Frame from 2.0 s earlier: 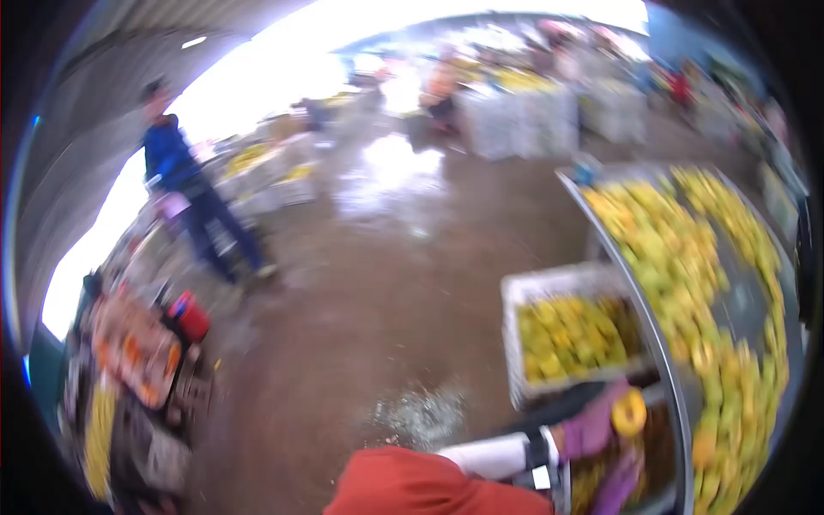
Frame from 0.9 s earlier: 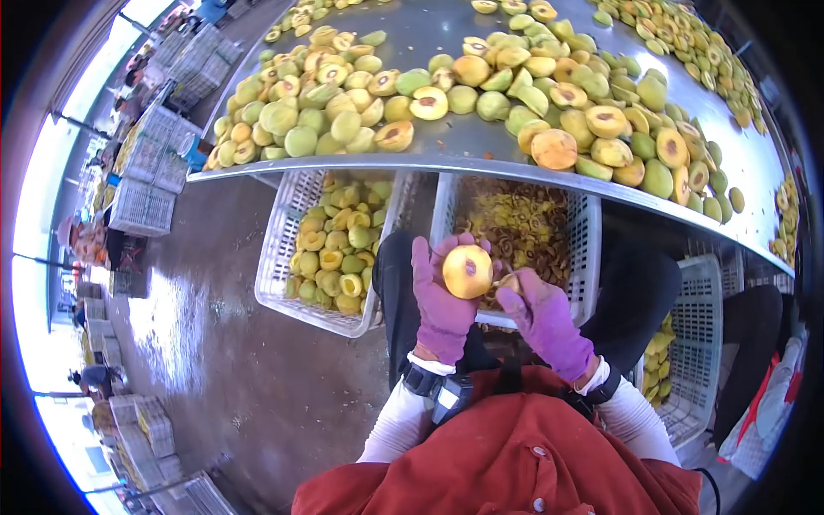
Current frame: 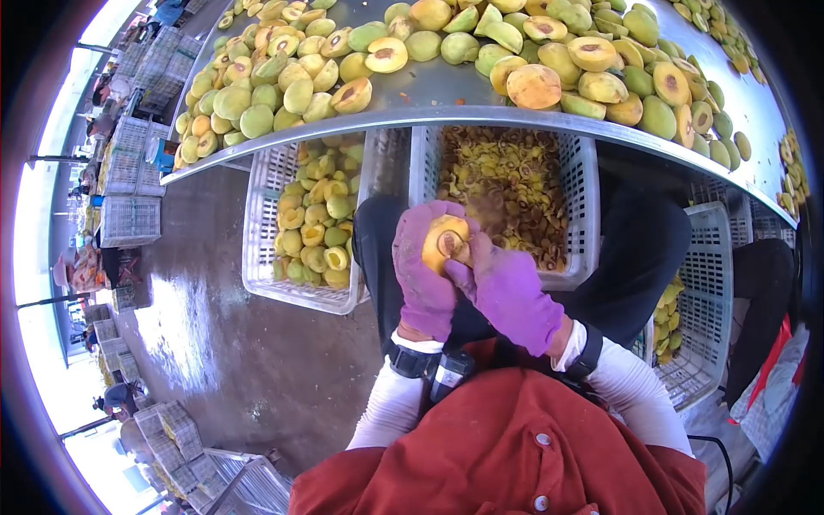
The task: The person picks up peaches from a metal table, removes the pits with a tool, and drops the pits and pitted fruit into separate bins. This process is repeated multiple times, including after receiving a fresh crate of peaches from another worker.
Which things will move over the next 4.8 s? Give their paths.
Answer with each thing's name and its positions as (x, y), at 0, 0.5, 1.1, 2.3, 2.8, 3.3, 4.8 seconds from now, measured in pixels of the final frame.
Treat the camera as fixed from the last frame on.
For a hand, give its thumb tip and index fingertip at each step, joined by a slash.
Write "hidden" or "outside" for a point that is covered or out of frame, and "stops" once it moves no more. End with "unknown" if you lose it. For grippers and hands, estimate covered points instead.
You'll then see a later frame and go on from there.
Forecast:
pitting tool with wooden handle: (461, 254) (510, 295) hidden hidden hidden hidden (475, 201)
yellow-orange peach half: (445, 243) (454, 232) (366, 226) hidden hidden hidden hidden
yellow peach half with red pit: (386, 54) (386, 54) hidden hidden hidden hidden (370, 21)
left hand: (419, 215)/(447, 210) (440, 214)/(449, 204) (370, 200)/(370, 203) unknown
right hand: (449, 267)/(472, 244) (476, 249)/(477, 272) (429, 236)/(425, 246) unknown

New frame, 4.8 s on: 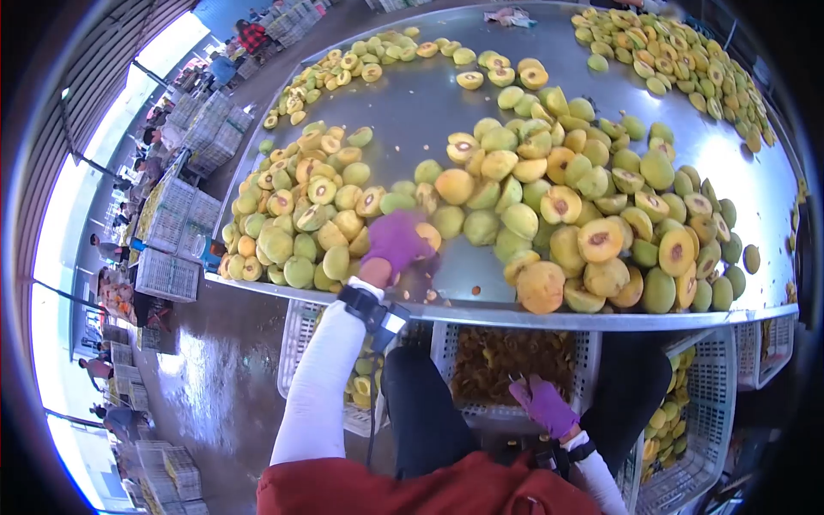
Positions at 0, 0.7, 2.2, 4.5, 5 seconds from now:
pitting tool with wooden handle: (520, 385) (469, 399) (483, 417) hidden (506, 410)
yellow peach half with red pit: (425, 238) (451, 377) (472, 387) hidden hidden
yellow-green peach half: (447, 221) (447, 221) (447, 221) hidden (490, 392)
left hand: (426, 244)/(417, 224) (429, 365)/(446, 341) (462, 365)/(472, 368) unknown
right hand: (515, 387)/(522, 394) (460, 414)/(482, 408) (474, 400)/(477, 429) unknown

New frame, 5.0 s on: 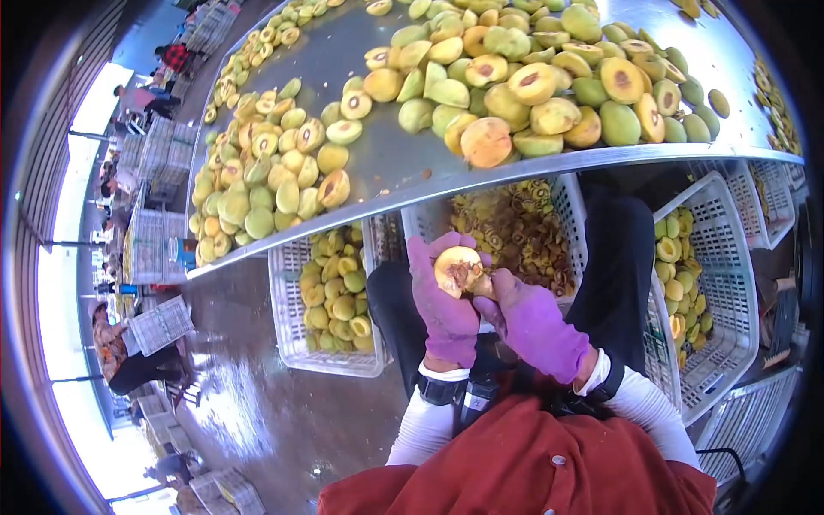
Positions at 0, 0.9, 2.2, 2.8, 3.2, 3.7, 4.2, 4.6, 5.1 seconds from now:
pitting tool with wooden handle: (482, 285) (479, 289) (495, 257) (506, 265) (512, 271) (520, 277) (471, 257) (490, 267) (508, 260)
yellow-green peach half: (457, 270) (459, 277) (420, 284) hidden hidden hidden hidden hidden hidden
green-skinned peach half: (415, 115) (415, 115) (415, 115) (415, 115) (418, 114) (383, 141) (433, 229) (462, 246) (418, 257)
left hand: (407, 248)/(453, 239) (425, 254)/(466, 252) (381, 264)/(407, 258) (293, 261)/(283, 254) (436, 127)/(405, 81) (380, 149)/(381, 119) (401, 215)/(419, 192) (456, 256)/(457, 221) (386, 257)/(405, 231)
right hand: (480, 300)/(498, 285) (467, 302)/(477, 270) (498, 250)/(497, 273) (528, 181)/(526, 193) (536, 213)/(534, 229) (511, 280)/(520, 280) (465, 274)/(485, 252) (481, 283)/(479, 255) (499, 264)/(509, 273)

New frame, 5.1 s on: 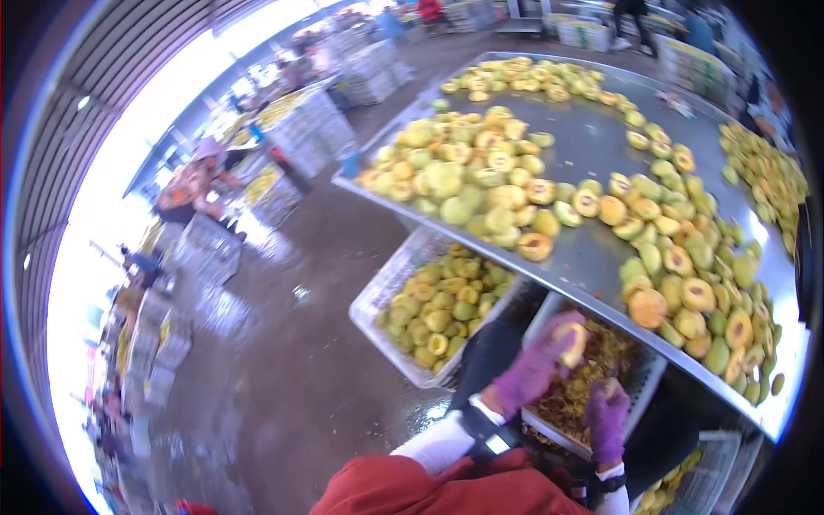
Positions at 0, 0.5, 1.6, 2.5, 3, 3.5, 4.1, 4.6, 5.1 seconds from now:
pitting tool with wooden handle: (609, 388) (608, 405) (591, 363) (601, 378) (605, 399) (592, 393) (588, 386) (586, 387) (562, 405)
yellow peach half: (586, 202) (586, 202) (594, 342) (598, 355) (583, 365) hidden hidden hidden hidden
pale green peach half: (566, 214) (566, 214) (566, 214) (566, 214) (566, 214) (566, 214) (580, 237) (584, 375) (562, 395)
left hand: (570, 329)/(581, 321) (527, 184)/(520, 156) (584, 312)/(606, 317) (601, 335)/(601, 337) (587, 338)/(595, 349) (500, 305)/(490, 295) (597, 240)/(594, 235) (591, 348)/(599, 357) (588, 393)/(586, 373)
right hand: (603, 386)/(602, 396) (597, 405)/(598, 410) (576, 373)/(595, 368) (597, 376)/(580, 398) (613, 386)/(605, 413) (583, 399)/(586, 399) (584, 387)/(585, 397) (576, 394)/(592, 396) (550, 412)/(567, 409)

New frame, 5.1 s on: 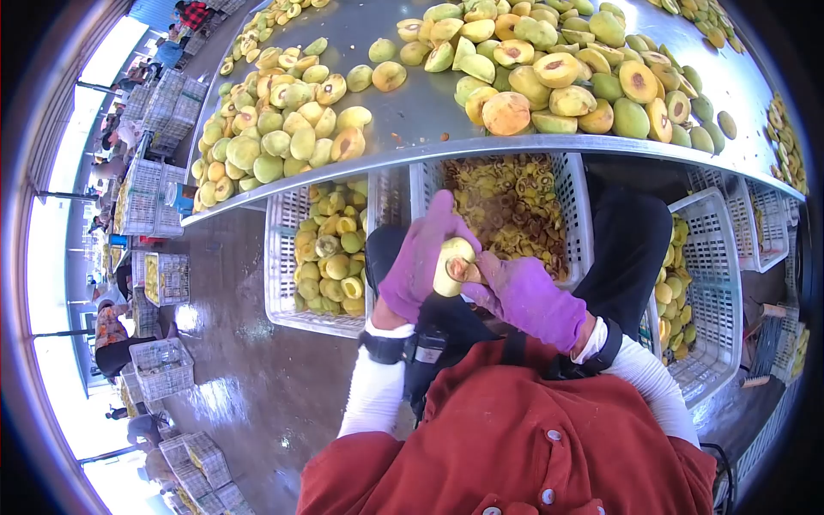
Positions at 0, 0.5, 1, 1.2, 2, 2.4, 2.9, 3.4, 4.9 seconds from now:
pitting tool with wooden handle: (474, 273) (463, 252) (490, 263) (504, 237) (496, 220) (468, 218) (453, 232) (458, 233) (486, 260)
pale green peach half: (453, 267) (448, 233) (451, 241) (415, 237) hidden hidden hidden hidden hidden
orange peach half: (389, 76) (389, 76) (389, 76) (389, 76) (399, 70) (383, 175) (431, 217) (437, 222) (469, 225)
left hand: (477, 247)/(469, 224) (441, 230)/(437, 204) (418, 212)/(448, 213) (374, 221)/(420, 213) (413, 72)/(391, 58) (337, 149)/(381, 140) (384, 196)/(421, 177) (438, 194)/(446, 181) (453, 198)/(469, 206)
right hand: (464, 289)/(484, 272) (460, 252)/(461, 280) (485, 238)/(486, 276) (476, 236)/(486, 243) (488, 225)/(501, 225) (465, 230)/(480, 225) (439, 246)/(468, 232) (449, 243)/(459, 243) (474, 243)/(487, 276)

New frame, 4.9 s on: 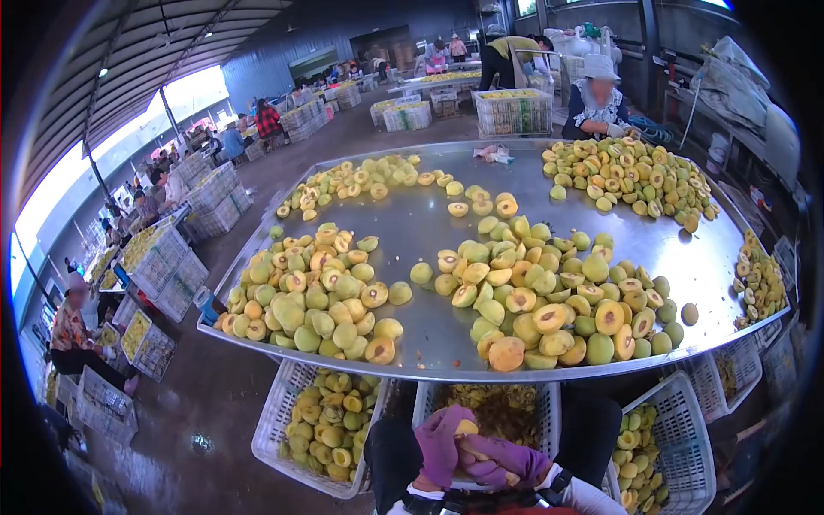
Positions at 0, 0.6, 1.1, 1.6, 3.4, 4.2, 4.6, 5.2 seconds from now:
pitting tool with wooden handle: (476, 453) (441, 435) (490, 375) (445, 366) hidden hidden hidden hidden
orange peach half: (466, 430) (422, 420) (380, 425) (340, 450) hidden hidden hidden hidden
left hand: (460, 411)/(469, 417) (415, 400)/(423, 404) (376, 407)/(377, 406) (351, 457)/(343, 450) unknown
right hand: (470, 442)/(475, 464) (427, 434)/(437, 453) (469, 350)/(482, 380) (433, 363)/(442, 367) unknown

